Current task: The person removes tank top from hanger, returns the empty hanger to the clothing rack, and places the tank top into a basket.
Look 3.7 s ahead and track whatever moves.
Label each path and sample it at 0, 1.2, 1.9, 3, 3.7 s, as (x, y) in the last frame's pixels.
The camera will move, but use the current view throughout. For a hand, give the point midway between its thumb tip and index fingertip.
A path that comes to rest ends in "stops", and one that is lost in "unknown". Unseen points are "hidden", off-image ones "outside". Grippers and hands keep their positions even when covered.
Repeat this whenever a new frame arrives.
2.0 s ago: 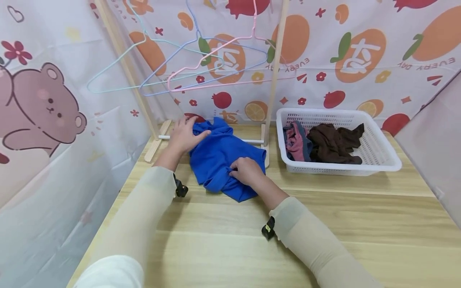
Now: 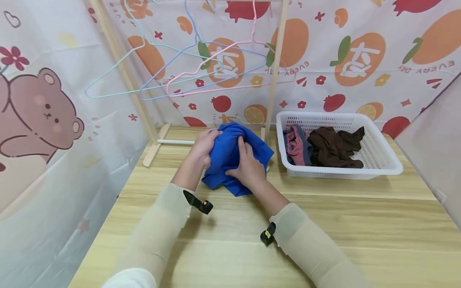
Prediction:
blue tank top: (232, 158) (260, 160) (246, 150) (273, 151) (362, 137)
left hand: (212, 130) (247, 148) (226, 135) (252, 147) (244, 141)
right hand: (219, 154) (250, 146) (242, 144) (265, 138) (353, 122)

